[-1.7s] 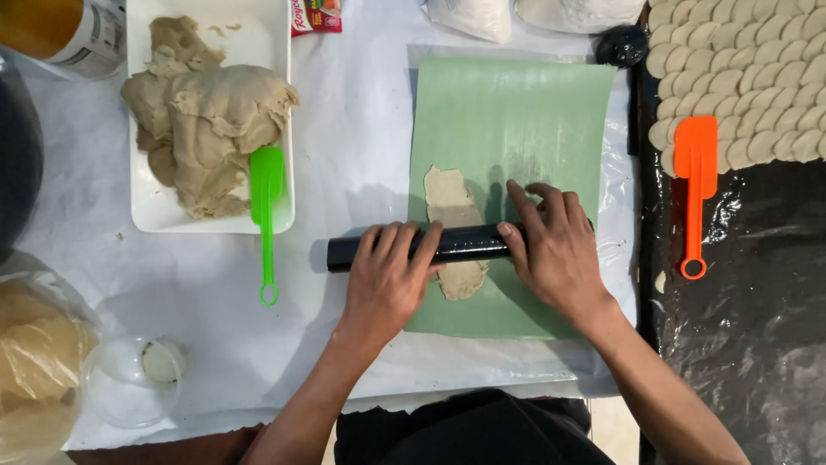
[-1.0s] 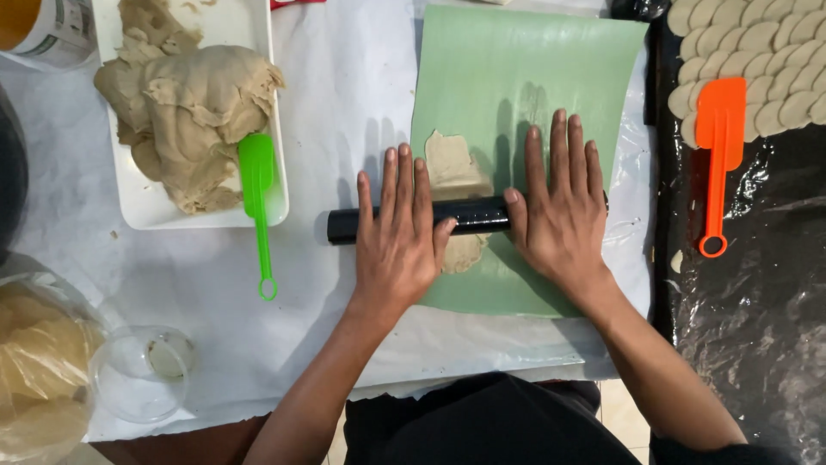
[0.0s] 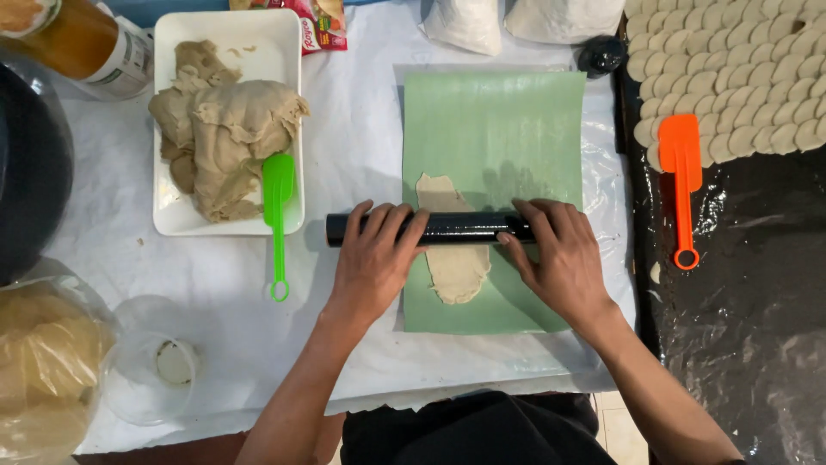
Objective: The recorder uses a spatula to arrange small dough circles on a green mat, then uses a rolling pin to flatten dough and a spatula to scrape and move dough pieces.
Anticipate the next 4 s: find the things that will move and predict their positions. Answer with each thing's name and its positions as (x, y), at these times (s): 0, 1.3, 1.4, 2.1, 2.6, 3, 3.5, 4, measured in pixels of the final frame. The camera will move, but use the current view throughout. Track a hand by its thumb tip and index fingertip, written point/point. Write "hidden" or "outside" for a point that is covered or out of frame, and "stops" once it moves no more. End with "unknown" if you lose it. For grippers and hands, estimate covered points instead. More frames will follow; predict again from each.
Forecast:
black rolling pin: (457, 227) (460, 266) (459, 274) (459, 194) (454, 189) (459, 197) (458, 133) (457, 199)
green mat: (492, 201) (492, 201) (492, 201) (492, 201) (492, 201) (492, 201) (490, 187) (490, 246)
left hand: (421, 247)/(422, 213) (413, 310)/(416, 271) (415, 311)/(413, 284) (437, 141)/(399, 87) (425, 172)/(403, 133) (430, 209)/(414, 163) (440, 100)/(401, 52) (419, 234)/(409, 187)
right hand: (505, 235)/(523, 197) (513, 306)/(529, 261) (516, 313)/(530, 272) (510, 122)/(530, 81) (514, 106)/(526, 80) (485, 188)/(500, 144) (502, 67)/(520, 63) (481, 140)/(499, 102)

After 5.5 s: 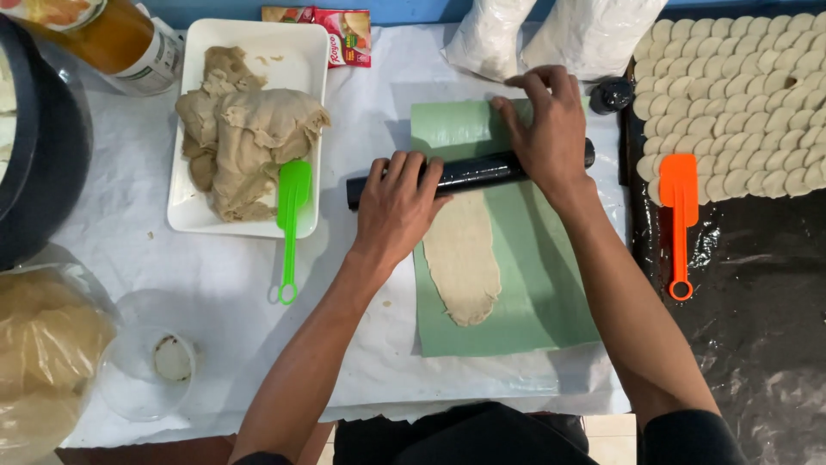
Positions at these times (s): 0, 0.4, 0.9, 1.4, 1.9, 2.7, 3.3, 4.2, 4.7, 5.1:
black rolling pin: (471, 173) (475, 221) (480, 280) (484, 292) (476, 327) (368, 192) (346, 204) stops
green spatula: (290, 229) (290, 229) (290, 229) (290, 229) (290, 229) (290, 229) (263, 227) (246, 161) (252, 134) (269, 196)
left hand: (446, 199)/(436, 165) (463, 221)/(431, 188) (443, 312)/(439, 266) (448, 289)/(423, 237) (421, 350)/(423, 326) (354, 258)/(321, 238) (260, 257)/(253, 242) (249, 167)/(246, 172) (237, 126)/(243, 121) (271, 202)/(266, 208)
right hand: (497, 106)/(509, 93) (489, 172)/(524, 121) (504, 316)/(528, 264) (513, 286)/(538, 237) (509, 361)/(532, 327) (507, 348)/(497, 321) (488, 347)/(488, 316) (492, 346)/(489, 316) (494, 347)/(495, 313) (491, 343)/(497, 309)

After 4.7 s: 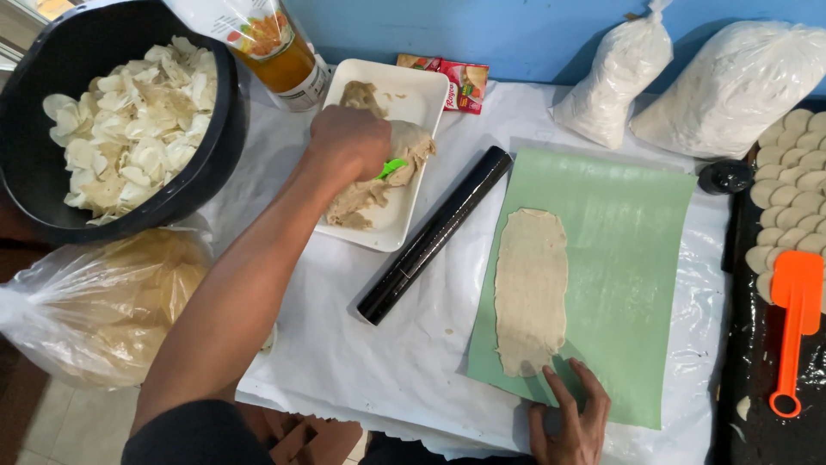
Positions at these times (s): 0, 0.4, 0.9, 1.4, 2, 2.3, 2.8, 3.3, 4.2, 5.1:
green spatula: (372, 165) (370, 215) (351, 192) (346, 207) (340, 224) (358, 228) (348, 229) (337, 226) (495, 341) (494, 366)
small dough piece: hidden hidden hidden hidden (391, 194) (392, 201) (388, 204) (375, 211) (554, 316) (547, 315)
left hand: (363, 157)/(368, 154) (371, 220)/(365, 225) (338, 211)/(347, 199) (385, 204)/(386, 202) (342, 222)/(334, 227) (360, 215)/(353, 234) (394, 222)/(340, 213) (365, 212)/(347, 233) (503, 344)/(502, 331) (490, 392)/(520, 334)
right hand: (541, 408)/(547, 372) (538, 402)/(549, 367) (536, 401)/(551, 364) (533, 399)/(552, 363) (533, 398)/(552, 361) (533, 398)/(552, 359) (533, 394)/(557, 356) (531, 396)/(559, 358) (566, 379)/(599, 351) (576, 383)/(629, 366)

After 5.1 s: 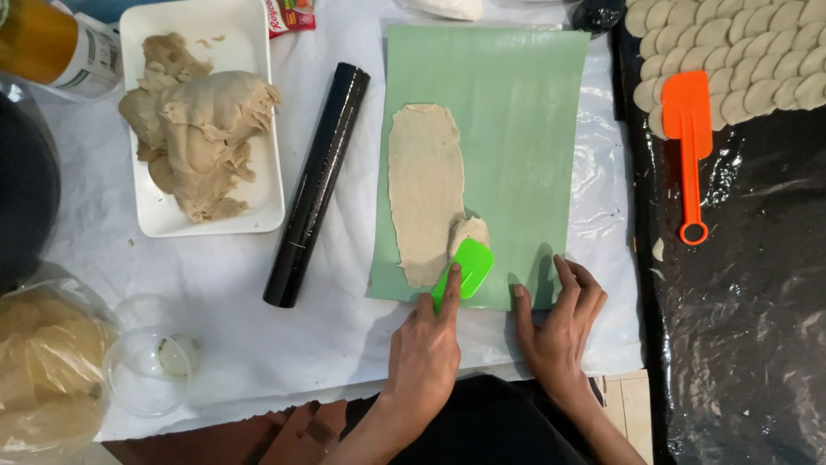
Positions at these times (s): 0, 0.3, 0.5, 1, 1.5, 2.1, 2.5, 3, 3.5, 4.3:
black rolling pin: (316, 185) (316, 185) (316, 185) (316, 185) (316, 185) (316, 185) (324, 185) (415, 200) (477, 247) (484, 206)
green spatula: (441, 300) (443, 307) (422, 292) (428, 277) (424, 249) (264, 197) (249, 217) stops
green mat: (478, 165) (478, 165) (478, 165) (478, 165) (478, 165) (481, 180) (472, 176) (473, 139) stops
small dough piece: (469, 238) (475, 243) (475, 243) (477, 249) (480, 251) (480, 242) stops
left hand: (440, 333)/(449, 265) (441, 338)/(457, 274) (408, 319)/(452, 269) (416, 295)/(461, 260) (414, 268)/(457, 237) (269, 230)/(251, 179) (306, 235)/(272, 223) (363, 274)/(342, 225) (447, 264)/(428, 214) (461, 175)/(431, 117)
right hand: (518, 291)/(561, 258) (518, 288)/(563, 255) (516, 290)/(561, 257) (519, 290)/(561, 257) (521, 289)/(564, 258) (540, 299)/(580, 268) (559, 303)/(574, 270) (569, 293)/(589, 257) (501, 239)/(519, 189) (509, 151)/(543, 102)

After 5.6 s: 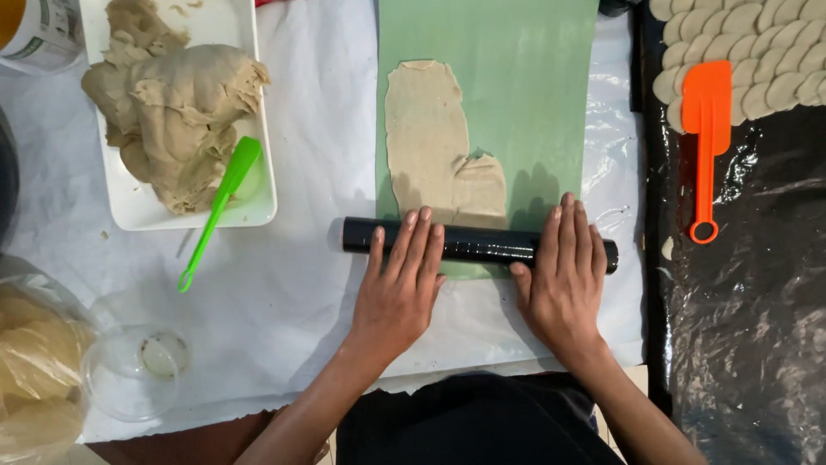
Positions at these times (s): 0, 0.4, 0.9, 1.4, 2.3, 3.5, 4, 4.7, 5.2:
black rolling pin: (480, 245) (476, 272) (477, 226) (482, 212) (473, 269) (484, 183) (476, 177) (476, 255) (479, 296)
green mat: (481, 132) (481, 132) (481, 132) (481, 132) (481, 172) (482, 199) (477, 201) (475, 186) (475, 186)
left hand: (444, 279)/(436, 227) (438, 288)/(435, 258) (452, 202)/(430, 146) (458, 167)/(421, 106) (422, 294)/(428, 261) (452, 107)/(422, 53) (459, 203)/(451, 159) (466, 238)/(445, 181) (450, 323)/(448, 283)
right hand: (518, 258)/(556, 209) (528, 302)/(539, 267) (519, 212)/(543, 161) (532, 175)/(570, 119) (542, 326)/(523, 303) (530, 95)/(549, 42) (563, 82)/(559, 77) (518, 234)/(538, 181) (519, 323)/(546, 268)

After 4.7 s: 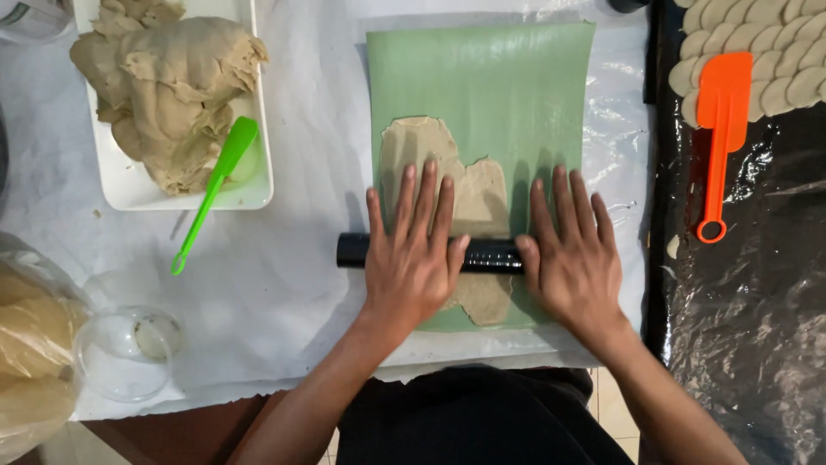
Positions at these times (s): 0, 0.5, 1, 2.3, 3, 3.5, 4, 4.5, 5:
black rolling pin: (475, 256) (477, 299) (479, 264) (476, 206) (474, 207) (468, 159) (475, 157) (370, 180) (309, 227)
green mat: (478, 177) (478, 177) (478, 177) (478, 177) (478, 177) (467, 195) (468, 204) (470, 243) (470, 243)
left hand: (465, 239)/(444, 179) (445, 326)/(445, 285) (469, 247)/(445, 185) (455, 138)/(410, 69) (457, 191)/(429, 133) (455, 68)/outside (437, 186)/(430, 142) (376, 231)/(336, 199) (249, 243)/(200, 235)
right hand: (519, 236)/(542, 181) (516, 327)/(546, 272) (522, 249)/(549, 190) (521, 145)/(549, 82) (503, 194)/(530, 134) (500, 60)/(507, 29) (501, 53)/(503, 34) (552, 234)/(560, 211) (476, 326)/(490, 298)

